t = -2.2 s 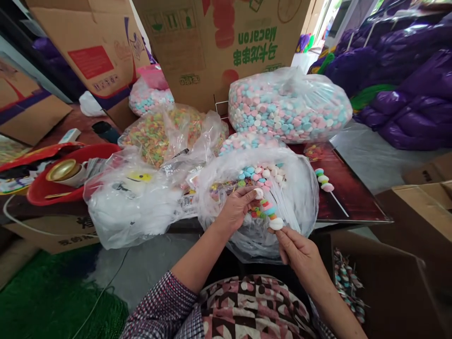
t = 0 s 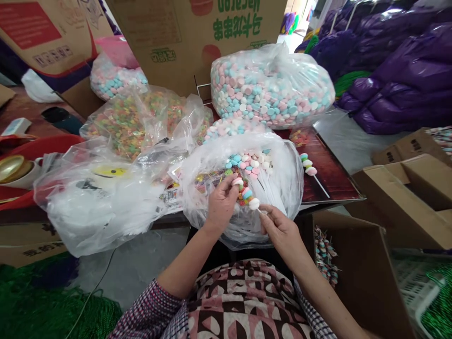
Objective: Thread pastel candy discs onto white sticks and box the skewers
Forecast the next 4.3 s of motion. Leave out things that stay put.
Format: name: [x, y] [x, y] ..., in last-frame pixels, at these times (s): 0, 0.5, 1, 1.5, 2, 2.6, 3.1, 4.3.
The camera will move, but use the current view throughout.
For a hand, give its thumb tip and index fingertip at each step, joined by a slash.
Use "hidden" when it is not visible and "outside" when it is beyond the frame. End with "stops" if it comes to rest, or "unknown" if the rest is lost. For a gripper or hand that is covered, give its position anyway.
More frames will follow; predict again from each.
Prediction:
pastel candy skewer: [246, 194] [341, 157] [322, 166] stops
white stick: hidden hidden hidden hidden [248, 203] [248, 208] [247, 203] [277, 218]
left hand: [241, 185]/[241, 177] [222, 174]/[221, 165] [235, 187]/[240, 182] [234, 194]/[241, 191] [243, 188]/[247, 179] [245, 192]/[246, 175] [232, 182]/[224, 173] [243, 167]/[239, 166]
right hand: [259, 213]/[253, 211] [347, 179]/[338, 175] unknown

